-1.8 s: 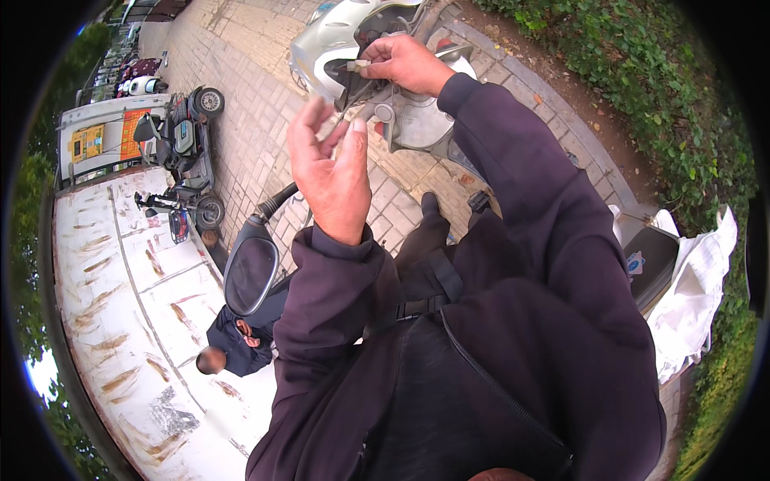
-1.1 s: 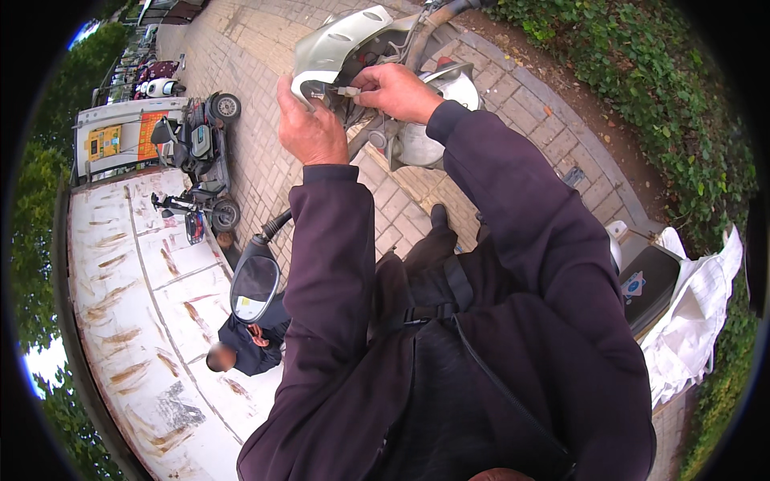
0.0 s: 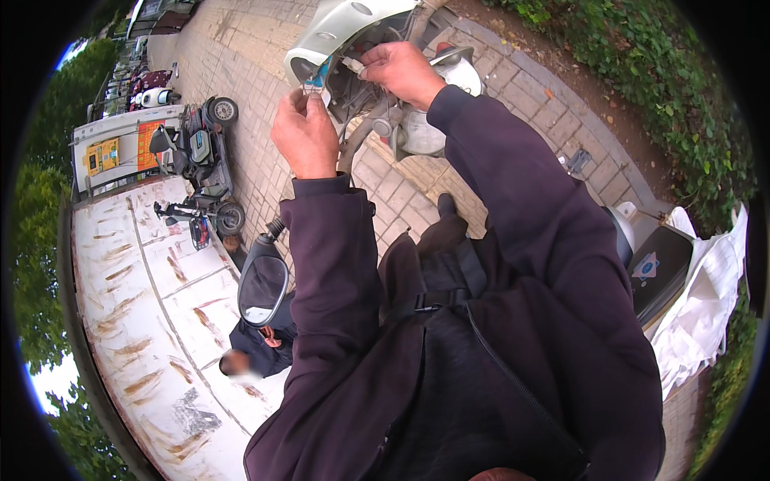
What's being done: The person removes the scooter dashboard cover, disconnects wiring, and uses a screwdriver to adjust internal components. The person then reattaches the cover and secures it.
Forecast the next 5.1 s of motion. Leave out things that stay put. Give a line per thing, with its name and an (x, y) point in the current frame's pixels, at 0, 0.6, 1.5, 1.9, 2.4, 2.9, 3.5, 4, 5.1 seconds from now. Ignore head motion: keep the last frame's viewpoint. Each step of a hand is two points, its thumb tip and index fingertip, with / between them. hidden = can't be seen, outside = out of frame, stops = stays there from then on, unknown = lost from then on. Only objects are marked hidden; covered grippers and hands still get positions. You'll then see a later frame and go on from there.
silver scooter dashboard cover: (337, 28) (345, 33) (349, 40) (352, 41) (353, 47) (349, 47) (354, 38) (368, 21) (367, 32)
white wiring connector with wires: (354, 65) (363, 70) (366, 69) (368, 66) (369, 63) (367, 70) (368, 67) (366, 69) (368, 74)
left hand: (313, 96)/(302, 90) (356, 63)/(351, 56) (356, 61)/(357, 57) (352, 60)/(360, 57) (353, 66)/(362, 59) (357, 58)/(361, 57) (356, 59)/(362, 58) stops
right hand: (361, 76)/(362, 65) (358, 81)/(369, 68) (367, 80)/(378, 71) (367, 74)/(376, 74) (369, 73)/(375, 71) (362, 78)/(378, 71) (372, 69)/(383, 70) (363, 77)/(376, 89) (367, 88)/(379, 78)

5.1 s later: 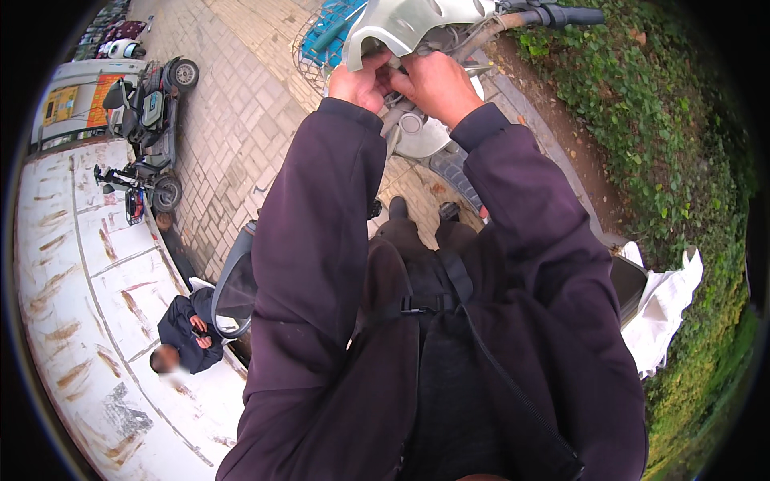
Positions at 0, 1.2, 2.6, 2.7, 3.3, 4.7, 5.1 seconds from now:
silver scooter dashboard cover: (397, 20) (380, 27) (364, 37) (364, 38) (365, 39) (384, 30) (385, 31)
white wiring connector with wires: (395, 63) (398, 59) (422, 48) (422, 48) (423, 52) (418, 54) (418, 55)
left hand: (384, 49)/(386, 45) (393, 46)/(393, 47) (412, 52)/(415, 53) (413, 51)/(416, 52) (418, 50)/(419, 56) (413, 47)/(417, 48) (414, 46)/(413, 48)
right hand: (393, 77)/(405, 70) (403, 77)/(412, 71) (429, 57)/(432, 84) (429, 56)/(434, 86) (431, 55)/(438, 87) (405, 71)/(423, 84) (407, 68)/(430, 73)

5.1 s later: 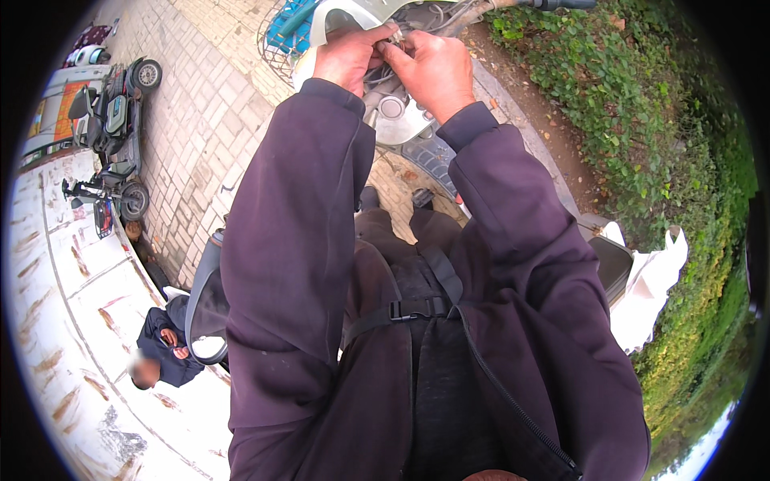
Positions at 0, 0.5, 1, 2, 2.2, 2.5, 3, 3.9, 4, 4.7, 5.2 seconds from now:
silver scooter dashboard cover: (361, 10) (363, 10) (358, 10) (357, 15) (354, 17) (351, 21) stops
right hand: (384, 49)/(408, 54) (393, 45)/(417, 53) (393, 46)/(416, 54) (392, 50)/(417, 55) (389, 51)/(415, 56) (386, 54)/(413, 56) (395, 55)/(416, 50) (403, 47)/(405, 49) (405, 47)/(405, 49) (395, 51)/(406, 47) (397, 52)/(407, 49)

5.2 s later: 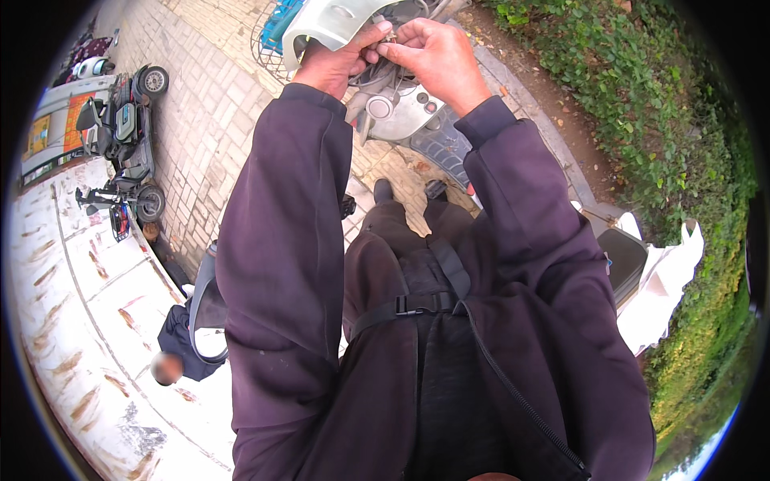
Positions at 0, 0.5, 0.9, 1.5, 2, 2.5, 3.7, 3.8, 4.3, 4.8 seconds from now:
left hand: (377, 24)/(380, 30) (376, 30)/(378, 31) (376, 29)/(377, 28) (382, 30)/(381, 30) (381, 30)/(381, 30) (381, 36)/(383, 29) stops
right hand: (386, 49)/(397, 44) (384, 49)/(397, 45) (384, 49)/(391, 44) (386, 46)/(391, 42) (387, 46)/(391, 43) (389, 45)/(395, 43) (394, 18)/(391, 32) stops

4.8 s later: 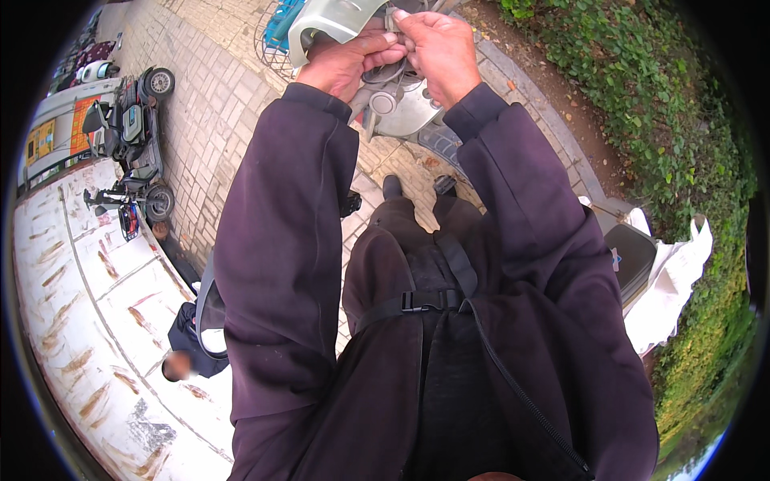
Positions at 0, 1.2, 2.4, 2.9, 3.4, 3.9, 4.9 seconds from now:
left hand: (387, 35)/(395, 25) (389, 34)/(396, 24) (392, 34)/(396, 25) (391, 34)/(398, 25) (389, 26)/(394, 20) (388, 29)/(395, 26) (383, 17)/(387, 21)
right hand: (398, 13)/(396, 29) (393, 11)/(393, 27) (400, 16)/(418, 25) (398, 19)/(411, 35) (401, 20)/(407, 34) (396, 16)/(398, 31) (384, 39)/(395, 27)

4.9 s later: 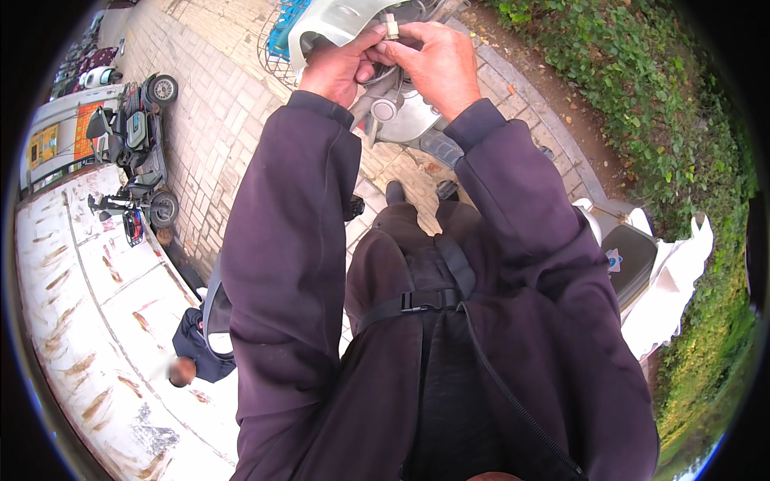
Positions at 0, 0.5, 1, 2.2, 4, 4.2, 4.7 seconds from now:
silver scooter dashboard cover: (334, 17) (327, 10) (323, 9) (302, 1) stops
white wiring connector with wires: (391, 26) (382, 36) (378, 27) (373, 34) stops
left hand: (382, 27)/(386, 30) (379, 24)/(375, 32) (366, 24)/(365, 27) (363, 40)/(371, 25) (361, 44)/(359, 38) stops

